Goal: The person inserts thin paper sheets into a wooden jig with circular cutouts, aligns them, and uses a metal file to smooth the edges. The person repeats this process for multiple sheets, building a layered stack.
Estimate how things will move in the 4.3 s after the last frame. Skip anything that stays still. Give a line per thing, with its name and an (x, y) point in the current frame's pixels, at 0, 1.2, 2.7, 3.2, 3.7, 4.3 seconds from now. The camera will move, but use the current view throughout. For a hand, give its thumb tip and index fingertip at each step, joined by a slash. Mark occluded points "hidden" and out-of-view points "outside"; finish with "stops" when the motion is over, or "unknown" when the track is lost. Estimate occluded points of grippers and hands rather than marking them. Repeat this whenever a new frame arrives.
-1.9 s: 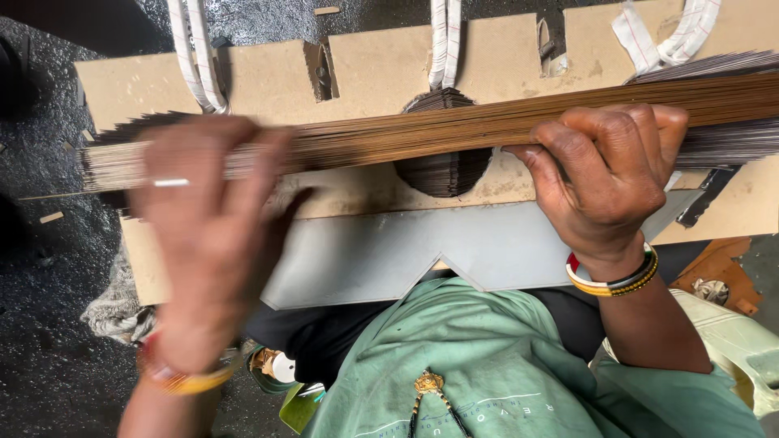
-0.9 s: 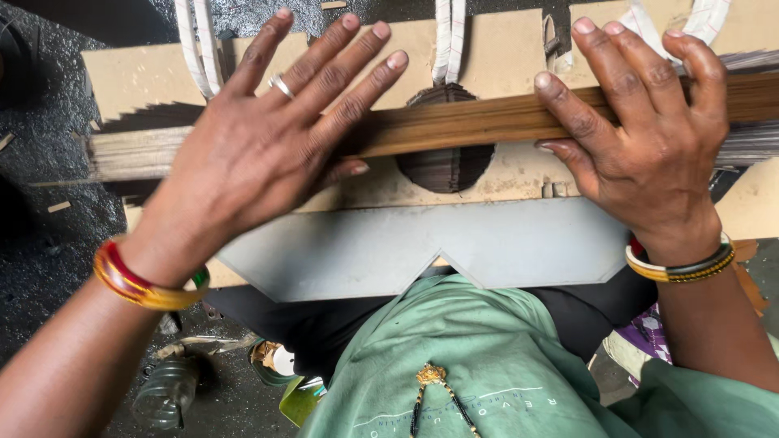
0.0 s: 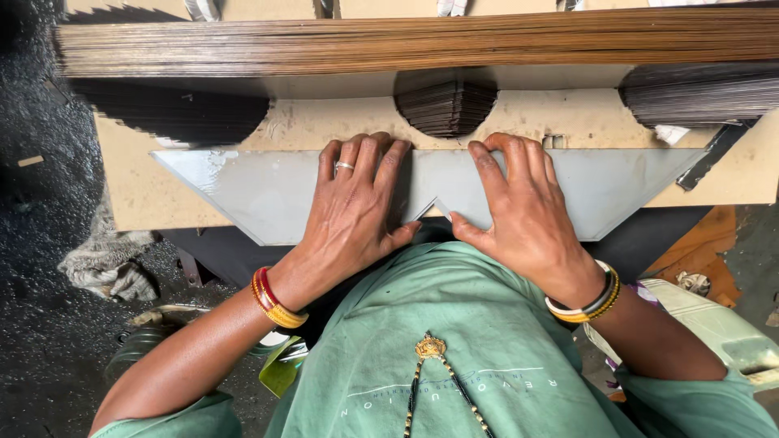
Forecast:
thin gray notched sheet: (436, 175) (437, 178) (492, 172) (594, 85) (580, 108) (569, 91)
left hand: (415, 229)/(398, 139) (415, 231)/(410, 142) (355, 212)/(357, 184) (498, 94)/(500, 66) (520, 117)/(523, 94) (504, 112)/(499, 90)
right hand: (455, 219)/(476, 147) (464, 224)/(490, 147) (711, 167)/(713, 171) outside unknown

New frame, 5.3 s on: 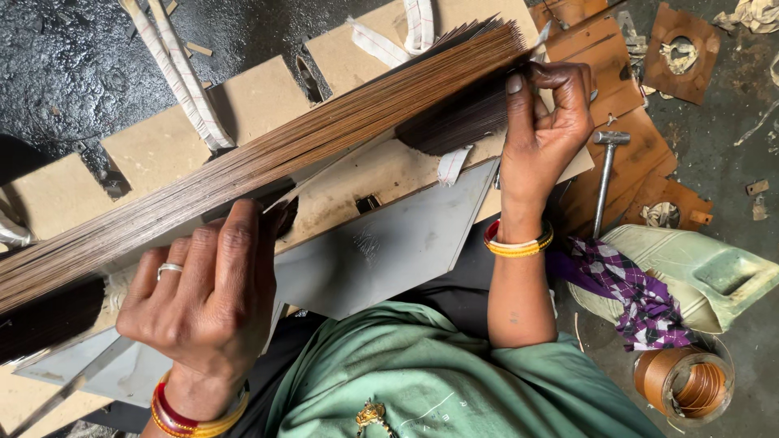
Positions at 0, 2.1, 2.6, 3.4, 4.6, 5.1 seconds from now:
thin gray notched sheet: (292, 191) (157, 214) (236, 206) hidden hidden hidden
thin gray notched sheet: (298, 270) (298, 270) (298, 270) (294, 260) (277, 274) (267, 264)
left hand: (262, 207)/(241, 190) (180, 221)/(87, 122) (153, 236)/(97, 151) (284, 320)/(226, 260) (254, 315)/(216, 300) outside

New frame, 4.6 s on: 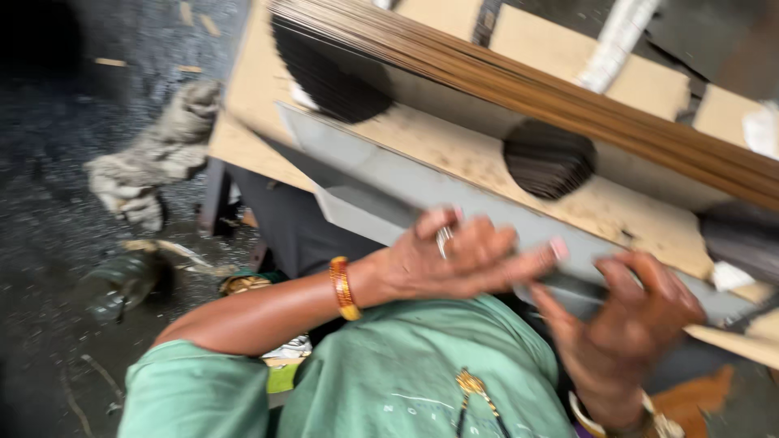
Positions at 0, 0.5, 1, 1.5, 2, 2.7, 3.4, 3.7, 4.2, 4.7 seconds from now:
black-handled metal file: (768, 308) (768, 308) (768, 308) (768, 308) (768, 308) (768, 308) (768, 308) (745, 329) (731, 295) (691, 273)
thin gray notched sheet: (511, 231) (486, 203) (490, 117) (555, 125) (617, 137) (595, 143) (620, 155) (613, 155) (621, 138) (623, 126)
left hand: (505, 252)/(551, 229) (317, 118)/(317, 95) outside (271, 58)/(259, 26) (554, 120)/(574, 101) (551, 125)/(553, 122) (561, 139)/(548, 127) (550, 134)/(542, 125) (571, 135)/(564, 121) (572, 114)/(569, 119)
right hand: (531, 284)/(601, 261) (595, 288)/(609, 282) (600, 231)/(607, 229) (641, 197)/(673, 197) (633, 168)/(659, 176) (643, 168)/(651, 171) outside (769, 325)/(770, 316) (691, 276)/(721, 284) (663, 247)/(682, 248)

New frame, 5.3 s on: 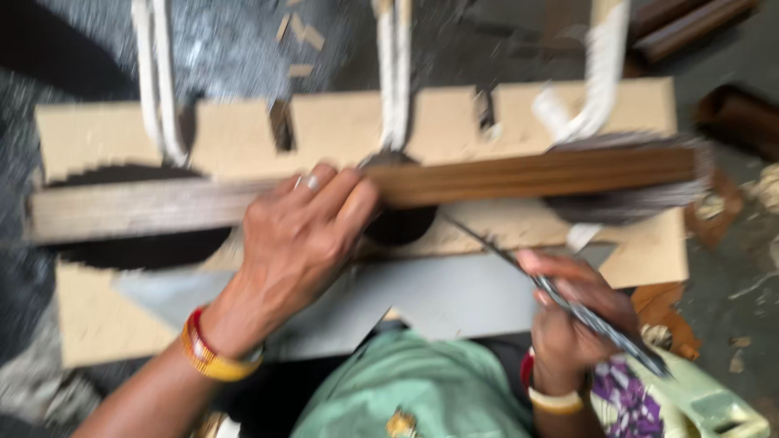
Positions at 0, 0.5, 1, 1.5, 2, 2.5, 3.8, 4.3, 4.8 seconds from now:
black-handled metal file: (566, 304) (619, 256) stops
thin gray notched sheet: (396, 209) (382, 194) (378, 200) (392, 205) hidden hidden hidden hidden hidden
thin gray notched sheet: (392, 283) (392, 283) (392, 283) (392, 283) (392, 283) (393, 282) (454, 235) (450, 212) (410, 199)
left hand: (365, 209)/(358, 203) (307, 185)/(330, 140) (276, 225)/(288, 124) (330, 219)/(350, 130) (383, 344)/(361, 257) (375, 334)/(352, 259) (388, 265)/(383, 249) (426, 220)/(426, 219) (380, 206)/(384, 204)
right hand: (547, 281)/(572, 277) (633, 243)/(625, 217) (500, 225)/(518, 147) (515, 195)/(508, 154) (437, 307)/(442, 258) (412, 316)/(428, 253) (773, 194)/(755, 183) outside/(774, 184) (677, 178)/(666, 167)

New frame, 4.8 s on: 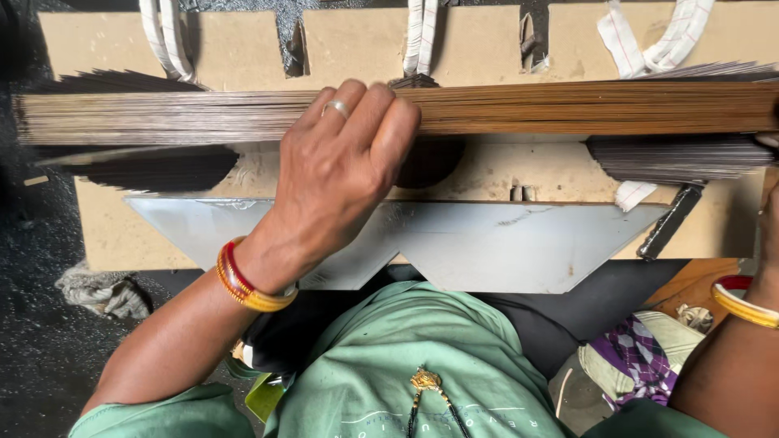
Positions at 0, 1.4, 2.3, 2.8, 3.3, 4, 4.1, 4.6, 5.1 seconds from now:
thin gray notched sheet: (402, 226) (404, 221) (400, 221) (407, 218) (363, 207) (340, 143) (345, 135) (343, 133) (352, 112)
left hand: (384, 134)/(387, 132) (378, 279)/(360, 191) (374, 280)/(355, 198) (360, 260)/(371, 262) (55, 184)/(12, 183) outside outside outside outside
right hand: (759, 130)/(748, 117) (424, 266)/(442, 203) (413, 261)/(434, 200) (467, 267)/(497, 237) (525, 238)/(525, 229) (507, 186)/(508, 175) (509, 189)/(511, 179) (497, 161)/(505, 164) (498, 131)/(489, 136)

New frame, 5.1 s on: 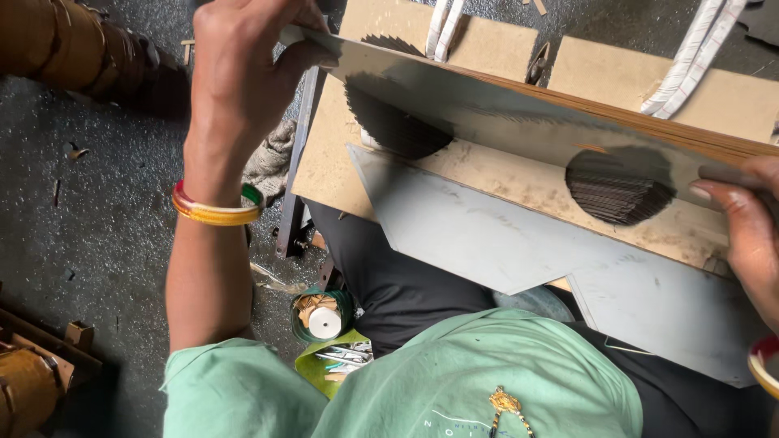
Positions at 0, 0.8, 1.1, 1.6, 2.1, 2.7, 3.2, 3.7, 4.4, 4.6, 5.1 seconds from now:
thin gray notched sheet: (596, 140) (610, 179) (585, 174) (611, 174) (628, 162) (629, 172) (657, 175) (665, 171) (625, 177) (626, 180) hidden
left hand: (328, 50)/(307, 34) (358, 96)/(336, 85) (354, 101)/(335, 88) (365, 90)/(328, 68) (387, 117)/(355, 91) (374, 111)/(356, 102) (635, 156)/(632, 154) (600, 140)/(657, 98) (590, 167)/(682, 79) (589, 170)/(676, 91) (566, 276)/(614, 207)
right hand: (722, 204)/(701, 207) (683, 275)/(709, 270) (666, 266)/(694, 264) (697, 246)/(725, 242) (764, 233)/outside (726, 211)/outside (742, 205)/(778, 188) (734, 213)/outside (761, 222)/(768, 167) (754, 224)/outside (680, 273)/(744, 229)

